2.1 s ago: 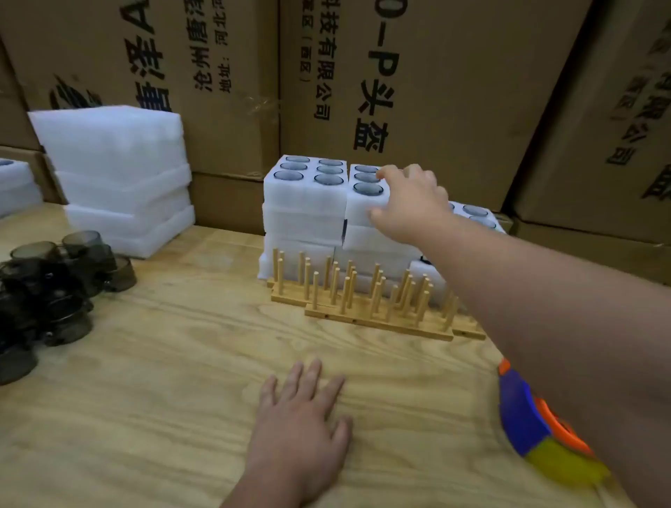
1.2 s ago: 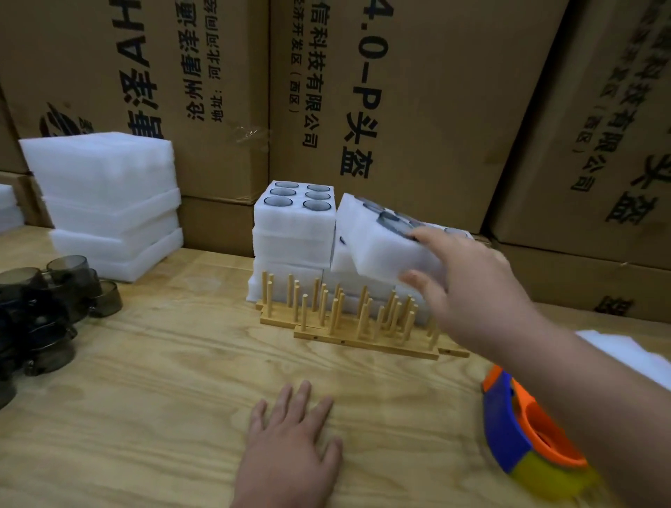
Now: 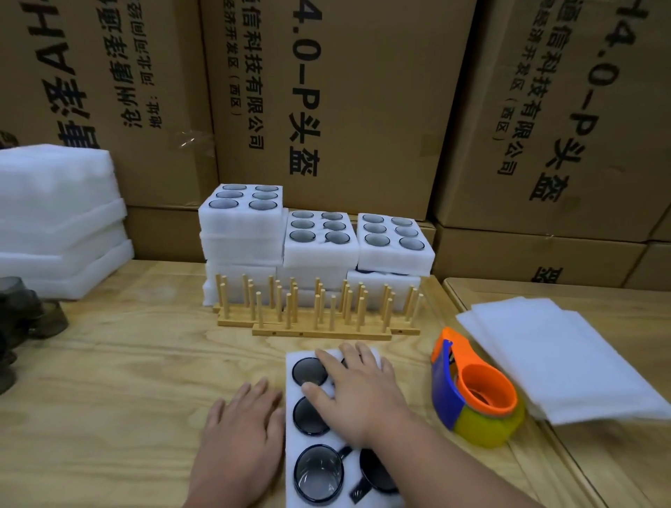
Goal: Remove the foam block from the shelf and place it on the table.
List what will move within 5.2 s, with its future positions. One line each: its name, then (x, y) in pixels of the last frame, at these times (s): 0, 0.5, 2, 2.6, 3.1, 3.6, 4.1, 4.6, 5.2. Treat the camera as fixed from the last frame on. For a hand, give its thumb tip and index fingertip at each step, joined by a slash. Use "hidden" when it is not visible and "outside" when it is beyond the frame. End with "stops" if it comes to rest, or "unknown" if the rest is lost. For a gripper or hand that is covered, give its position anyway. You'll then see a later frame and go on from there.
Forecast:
white foam block with six glass cups: (344, 432) (342, 447) (348, 478) (348, 478) (348, 478) (348, 478) (348, 478) (355, 496) (348, 492)
thin white foam sheet: (545, 348) (545, 348) (541, 350) (564, 325) (423, 346) (359, 429) (348, 424) (345, 430) (352, 438)
left hand: (275, 398)/(280, 371) (274, 402)/(279, 375) (275, 404)/(280, 384) (273, 405)/(279, 385) (274, 405)/(280, 384) (274, 406)/(279, 384) (274, 407)/(280, 383) (266, 404)/(280, 376) (284, 419)/(291, 387)
right hand: (308, 383)/(320, 346) (290, 421)/(305, 377) (536, 352)/(588, 361) (591, 309)/(607, 331) (458, 319)/(453, 314) (391, 423)/(386, 429) (385, 381)/(377, 360) (397, 379)/(384, 368) (393, 387)/(387, 380)

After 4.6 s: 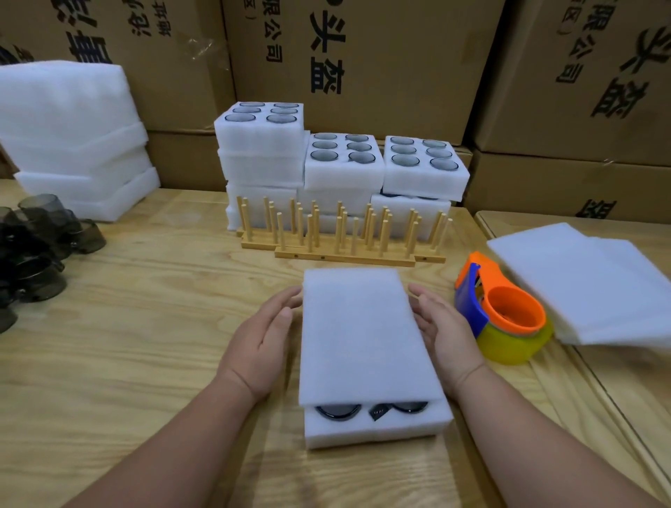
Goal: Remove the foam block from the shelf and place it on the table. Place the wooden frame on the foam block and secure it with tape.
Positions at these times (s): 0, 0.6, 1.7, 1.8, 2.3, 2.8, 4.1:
white foam block with six glass cups: (369, 377) (363, 378) (358, 387) (357, 388) (355, 386) (356, 387) (362, 382)
thin white foam sheet: (363, 333) (373, 338) (360, 357) (360, 357) (358, 362) (360, 363) (360, 367)
wooden frame with three pegs: (382, 248) (382, 248) (382, 248) (382, 248) (382, 248) (382, 248) (373, 237)
left hand: (286, 308)/(300, 286) (304, 322)/(311, 296) (296, 327)/(302, 311) (297, 329)/(302, 313) (298, 328)/(300, 328) (288, 324)/(292, 327) (278, 331)/(277, 306)
right hand: (418, 296)/(405, 286) (413, 303)/(408, 297) (398, 317)/(404, 309) (397, 320)/(403, 310) (396, 323)/(406, 318) (404, 315)/(406, 310) (408, 217)/(395, 218)

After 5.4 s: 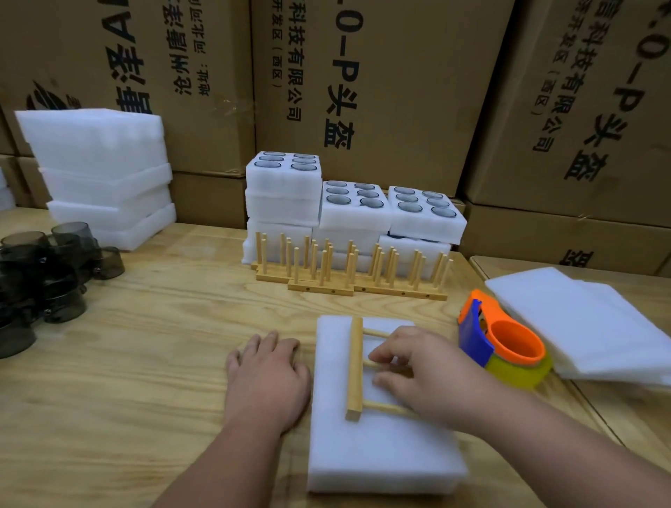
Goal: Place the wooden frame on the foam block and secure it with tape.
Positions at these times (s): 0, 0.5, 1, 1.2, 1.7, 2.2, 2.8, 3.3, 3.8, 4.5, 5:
wooden frame with three pegs: (369, 369) (371, 373) (377, 389) stops
orange and blue tape dispenser: (504, 342) (504, 342) (489, 340) (489, 326) (470, 275) (472, 329) (489, 304) (481, 325) (476, 339) (450, 359) (455, 352)
left hand: (297, 357)/(295, 336) (297, 357)/(296, 335) (297, 355)/(296, 334) (296, 359)/(295, 337) (412, 312)/(364, 248) (472, 426)/(422, 286) (397, 314)/(398, 248) (404, 344)/(426, 306) (408, 371)/(431, 324) (399, 330)/(396, 325) (384, 315)/(412, 276)
right hand: (373, 369)/(366, 358) (377, 357)/(375, 359) (472, 336)/(496, 341) (481, 319)/(498, 340) (518, 275)/(471, 250) (494, 299)/(420, 299) (468, 358)/(471, 320) (456, 368)/(449, 332) (457, 374)/(448, 343) (447, 395)/(442, 373) (451, 391)/(447, 372)

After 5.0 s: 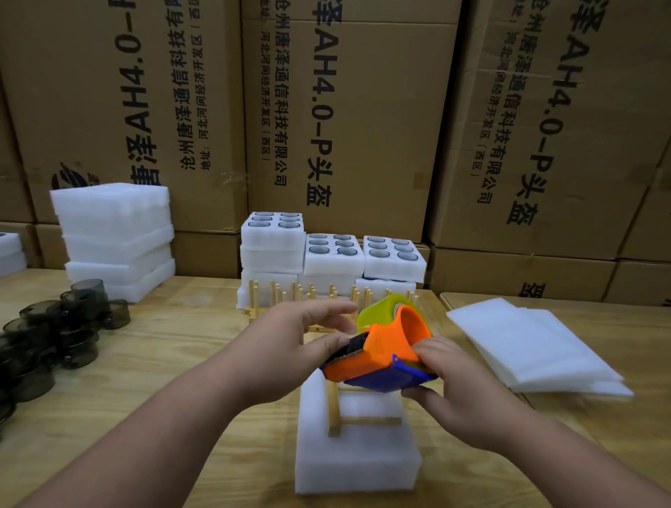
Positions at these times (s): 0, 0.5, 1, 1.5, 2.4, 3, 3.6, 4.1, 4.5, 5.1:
orange and blue tape dispenser: (383, 348) (372, 349) (368, 352) (377, 346) (384, 323) (421, 329) (385, 311) (378, 313) (396, 338) (402, 363)
left hand: (343, 331)/(360, 303) (341, 341)/(361, 336) (342, 324)/(344, 334) (349, 324)/(352, 335) (321, 280)/(330, 284) (252, 300)/(254, 315) (278, 390)/(281, 404) (291, 422)/(291, 428) (334, 355)/(306, 324) (388, 402)/(345, 349)
right hand: (400, 391)/(396, 376) (391, 394)/(387, 378) (391, 399)/(381, 378) (397, 391)/(393, 375) (405, 360)/(400, 345) (443, 315)/(448, 326) (354, 276)/(379, 287) (345, 282)/(372, 290) (371, 306)/(395, 316) (421, 404)/(383, 325)

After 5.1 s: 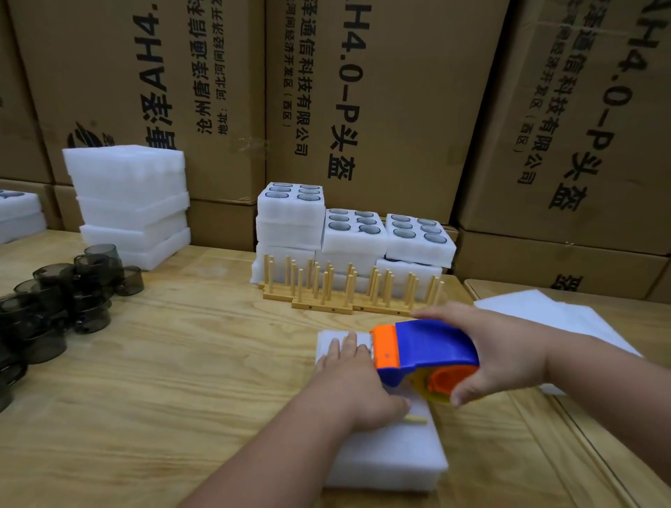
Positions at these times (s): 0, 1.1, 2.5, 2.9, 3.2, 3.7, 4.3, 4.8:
orange and blue tape dispenser: (430, 358) (482, 387) (482, 377) (466, 385) (465, 391) (490, 416) (533, 410) (467, 367)
left hand: (409, 398)/(364, 335) (420, 385)/(389, 337) (394, 368)/(393, 343) stops
right hand: (450, 406)/(410, 314) (517, 397)/(462, 351) (489, 365)/(425, 354) (472, 371)/(431, 359) (482, 383)/(436, 370) (509, 416)/(447, 378) (531, 420)/(507, 366) (456, 392)/(459, 351)

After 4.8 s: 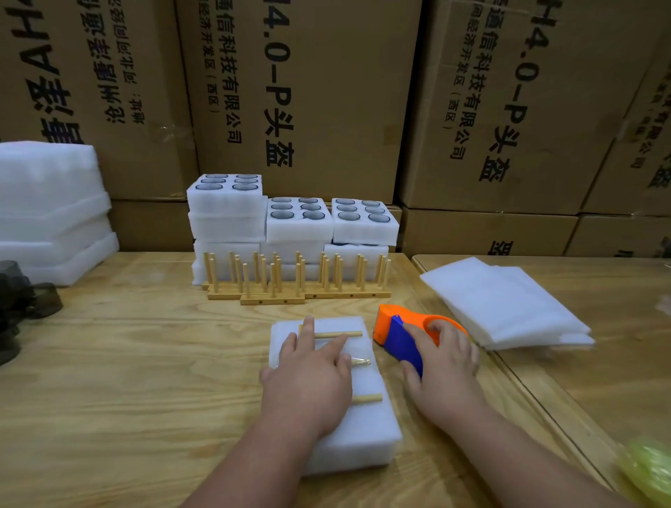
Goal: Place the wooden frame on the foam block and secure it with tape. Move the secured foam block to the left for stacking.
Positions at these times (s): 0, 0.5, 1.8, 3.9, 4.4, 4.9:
white foam block with six glass cups: (329, 396) (329, 396) (322, 396) hidden (182, 248) (182, 248)
thin white foam sheet: (329, 378) (329, 378) (322, 381) hidden (196, 220) (196, 220)
wooden frame with three pegs: (329, 363) (329, 363) (319, 367) hidden (162, 240) hidden
left hand: (344, 348)/(343, 325) (334, 342)/(313, 308) (417, 426)/(400, 348) unknown
right hand: (407, 363)/(407, 324) (374, 363)/(359, 348) (373, 378)/(373, 384) unknown

